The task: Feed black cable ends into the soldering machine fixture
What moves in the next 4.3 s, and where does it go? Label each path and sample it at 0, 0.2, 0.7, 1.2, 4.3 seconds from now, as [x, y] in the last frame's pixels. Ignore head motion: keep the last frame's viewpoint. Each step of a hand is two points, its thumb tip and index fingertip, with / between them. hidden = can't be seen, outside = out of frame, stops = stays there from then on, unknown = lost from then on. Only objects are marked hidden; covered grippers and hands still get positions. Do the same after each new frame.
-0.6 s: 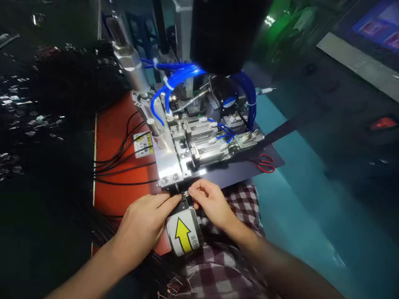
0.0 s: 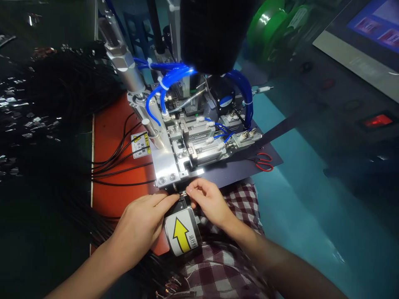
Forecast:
black cable with stripped end: [180, 195] [181, 195] [181, 196] [183, 195] [119, 199]
left hand: [167, 206]/[179, 197] [166, 205]/[179, 198] [166, 210]/[179, 199] [172, 209]/[182, 197] [140, 261]/[140, 270]

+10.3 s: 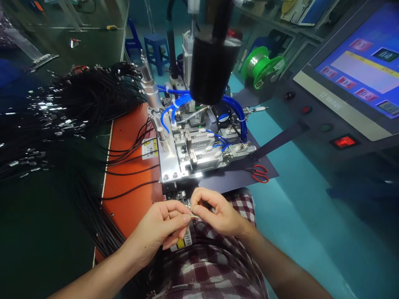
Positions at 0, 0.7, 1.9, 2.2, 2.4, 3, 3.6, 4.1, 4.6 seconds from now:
black cable with stripped end: [190, 217] [183, 205] [179, 209] [181, 206] [181, 206] [184, 206] [174, 201] [179, 197] [179, 196]
left hand: [193, 215]/[192, 221] [184, 202]/[184, 211] [182, 202]/[180, 208] [182, 202]/[181, 210] [184, 204]/[180, 212] [184, 205]/[183, 206] [170, 202]/[174, 202] [165, 204]/[178, 196] [166, 204]/[179, 196]
right hand: [194, 206]/[196, 214] [188, 203]/[190, 206] [180, 213]/[182, 219] [186, 203]/[186, 206] [185, 204]/[188, 211] [186, 203]/[192, 210] [184, 191]/[189, 198] stops

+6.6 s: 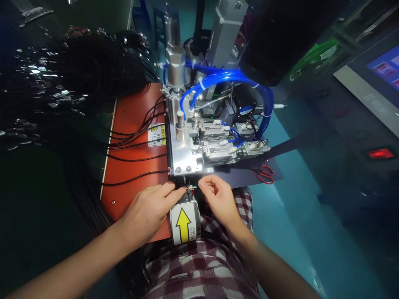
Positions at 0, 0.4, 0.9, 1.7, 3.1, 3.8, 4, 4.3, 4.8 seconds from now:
black cable with stripped end: [188, 189] [187, 189] [187, 189] [187, 189] [187, 189] [188, 189] [188, 189] [188, 188] [169, 193]
left hand: [171, 197]/[185, 190] [171, 195]/[184, 191] [170, 194]/[184, 190] [172, 195]/[184, 189] [175, 196]/[184, 190] [172, 205]/[186, 190] [175, 201]/[188, 191] [176, 199]/[189, 189] [162, 210]/[168, 192]
right hand: [200, 182]/[199, 186] [190, 184]/[192, 188] [194, 183]/[196, 188] [201, 186]/[193, 184] [199, 191]/[198, 197] [194, 182]/[197, 190] stops

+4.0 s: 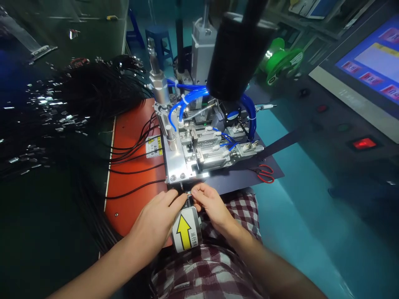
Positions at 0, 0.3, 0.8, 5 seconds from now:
black cable with stripped end: [187, 195] [187, 195] [168, 200] hidden
left hand: [175, 208]/[187, 198] [175, 206]/[187, 196] [162, 218]/[167, 200] unknown

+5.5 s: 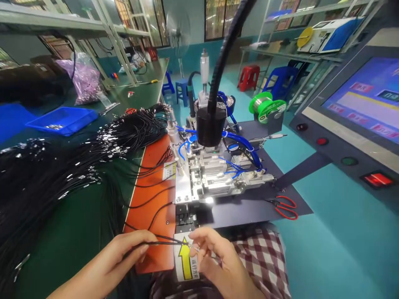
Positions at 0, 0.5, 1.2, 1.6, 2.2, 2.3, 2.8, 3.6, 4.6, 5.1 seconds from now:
black cable with stripped end: [165, 243] [179, 255] [187, 230] [185, 228] [183, 234] [182, 236] [183, 233] [185, 238] [187, 234] [187, 234]
left hand: [146, 248]/[156, 239] [167, 268]/[175, 263] [187, 231]/[196, 223] [182, 231]/[194, 218] [186, 224]/[185, 232] [186, 222]/[186, 230] [185, 231]/[184, 237] [186, 235]/[186, 241] [189, 230]/[186, 236] [191, 230]/[187, 236]
right hand: [191, 257]/[189, 240] [191, 261]/[186, 258] [198, 230]/[197, 234] [190, 234]/[192, 234] [189, 238]/[189, 244] [188, 237]/[188, 243] [193, 230]/[193, 235] [190, 237]/[192, 240] [192, 233]/[193, 236] [193, 230]/[194, 236]

